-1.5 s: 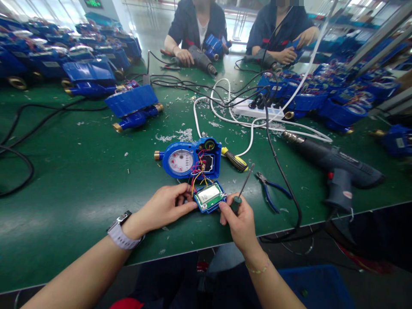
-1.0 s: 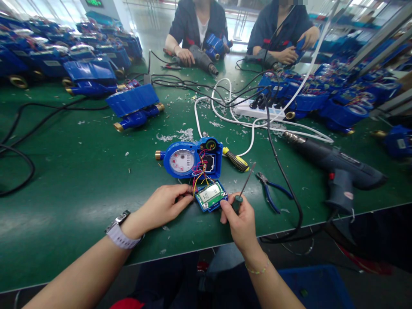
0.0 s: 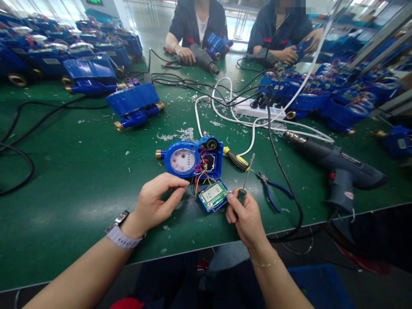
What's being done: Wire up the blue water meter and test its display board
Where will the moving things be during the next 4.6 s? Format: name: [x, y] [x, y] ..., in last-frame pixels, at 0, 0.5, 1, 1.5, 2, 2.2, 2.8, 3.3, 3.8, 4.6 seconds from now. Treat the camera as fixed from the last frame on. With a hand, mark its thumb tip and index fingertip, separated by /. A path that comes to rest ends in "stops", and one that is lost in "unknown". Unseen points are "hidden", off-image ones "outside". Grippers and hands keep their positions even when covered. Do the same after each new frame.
blue water meter body: [192, 159] [192, 159] [193, 159] [193, 159] [193, 160] [193, 160] [190, 169] stops
LCD display board in blue tray: [214, 196] [213, 196] [212, 196] [212, 196] [212, 200] [212, 203] [209, 218] [205, 220] stops
green-handled screwdriver: [243, 191] [244, 192] [243, 195] [242, 194] [244, 198] [246, 201] [243, 206] [234, 204] [245, 205] [232, 207]
left hand: [182, 188]/[188, 186] [186, 191]/[191, 183] [189, 189]/[192, 186] [191, 191]/[195, 189] [191, 192]/[194, 193] [191, 195]/[193, 196] [196, 233]/[196, 208] [199, 252]/[214, 194] [199, 247]/[212, 199] [202, 246]/[212, 194]
right hand: [227, 193]/[233, 198] [226, 195]/[233, 202] [225, 199]/[233, 205] [224, 200]/[231, 201] [223, 203]/[223, 191] [224, 206]/[223, 193] [223, 217]/[217, 202] [218, 217]/[211, 203] [229, 210]/[226, 202] [217, 214]/[219, 206]

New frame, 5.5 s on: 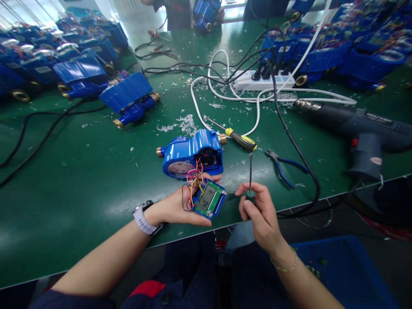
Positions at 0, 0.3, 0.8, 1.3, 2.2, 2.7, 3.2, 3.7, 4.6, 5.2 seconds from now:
green-handled screwdriver: [250, 191] [252, 204] [252, 216] [252, 218] [248, 236] [242, 242] [238, 244] [235, 243] [241, 241] [240, 242]
right hand: [245, 199]/[242, 187] [251, 215]/[248, 197] [253, 227]/[248, 213] [253, 226]/[247, 213] [259, 244]/[242, 235] [248, 248]/[232, 233] [245, 246]/[225, 233] [245, 252]/[228, 241] [251, 250]/[236, 240] [245, 249]/[233, 238]

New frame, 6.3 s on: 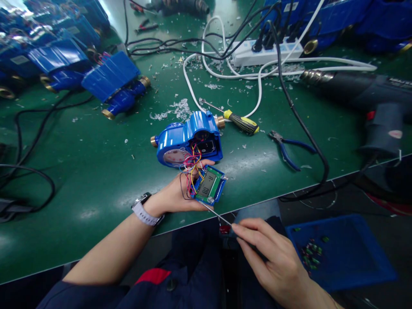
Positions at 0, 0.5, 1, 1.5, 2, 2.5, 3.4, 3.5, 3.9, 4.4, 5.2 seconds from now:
green-handled screwdriver: [237, 230] [236, 229] [239, 227] [243, 226] [241, 215] [233, 214] [231, 219] [231, 220] [230, 221] [227, 218] [225, 219]
left hand: [213, 212]/[217, 163] [213, 211]/[217, 164] [213, 212]/[217, 165] [212, 215]/[216, 168] [208, 218]/[220, 163] [202, 218]/[217, 172] [203, 220]/[216, 174] stops
right hand: [245, 237]/[231, 229] [245, 236]/[230, 228] [247, 233]/[233, 225] [252, 236]/[236, 226] [266, 225]/[241, 219] [262, 223]/[233, 215] [259, 235]/[228, 217] [255, 237]/[227, 218] [255, 239]/[224, 218] [259, 234]/[222, 214] [242, 231]/[217, 217]

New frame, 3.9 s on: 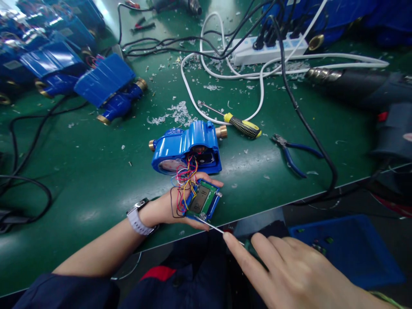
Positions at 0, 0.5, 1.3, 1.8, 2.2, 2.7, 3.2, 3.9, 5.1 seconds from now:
green-handled screwdriver: [232, 238] [228, 234] [227, 233] [226, 226] [226, 220] [226, 212] [227, 225] hidden [237, 251]
right hand: [259, 258]/[225, 234] [264, 253]/[223, 229] [245, 247]/[218, 231] [223, 236]/[195, 216] [214, 230]/[189, 212] [227, 217]/[209, 191] [244, 247]/[209, 226] [218, 235]/[189, 210] [254, 266]/[227, 245]

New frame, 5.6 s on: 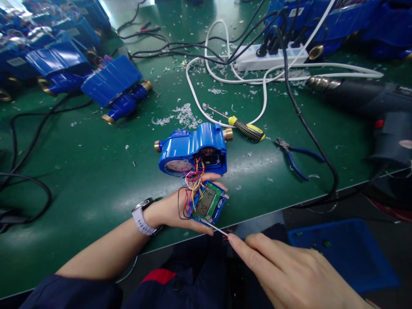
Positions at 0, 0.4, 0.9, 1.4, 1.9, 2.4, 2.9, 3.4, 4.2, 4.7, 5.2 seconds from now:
green-handled screwdriver: [229, 236] [228, 236] [228, 235] [229, 237] [230, 233] [229, 233] [233, 235] [228, 234] [224, 234] [220, 227] [225, 227]
left hand: [209, 240]/[224, 182] [213, 236]/[225, 188] [212, 234]/[224, 189] [212, 238]/[223, 189] [220, 233]/[225, 188] [222, 234]/[225, 193] [221, 233]/[226, 194] [220, 233]/[226, 192] stops
right hand: [275, 265]/[230, 238] [266, 265]/[230, 238] [263, 265]/[229, 236] [275, 269]/[230, 237] [274, 264]/[232, 232] [270, 256]/[231, 233] [261, 257]/[229, 232] [250, 255]/[224, 234] [250, 250]/[222, 232] [241, 243]/[219, 224] [229, 236]/[201, 213]

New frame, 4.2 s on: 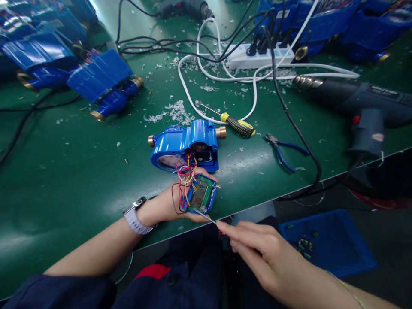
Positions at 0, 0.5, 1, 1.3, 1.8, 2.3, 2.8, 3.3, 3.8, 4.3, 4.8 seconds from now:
green-handled screwdriver: [218, 224] [214, 218] [218, 217] [221, 217] [225, 216] [242, 240] [224, 222] [221, 222] [220, 223] hidden hidden
right hand: [241, 237]/[216, 222] [234, 233]/[212, 216] [222, 226]/[195, 206] [219, 225]/[194, 205] [227, 220]/[209, 202] [255, 263]/[232, 237] [261, 242]/[224, 222] [253, 242]/[223, 221] [237, 235]/[219, 215] [228, 224]/[197, 205] [222, 222]/[196, 208]

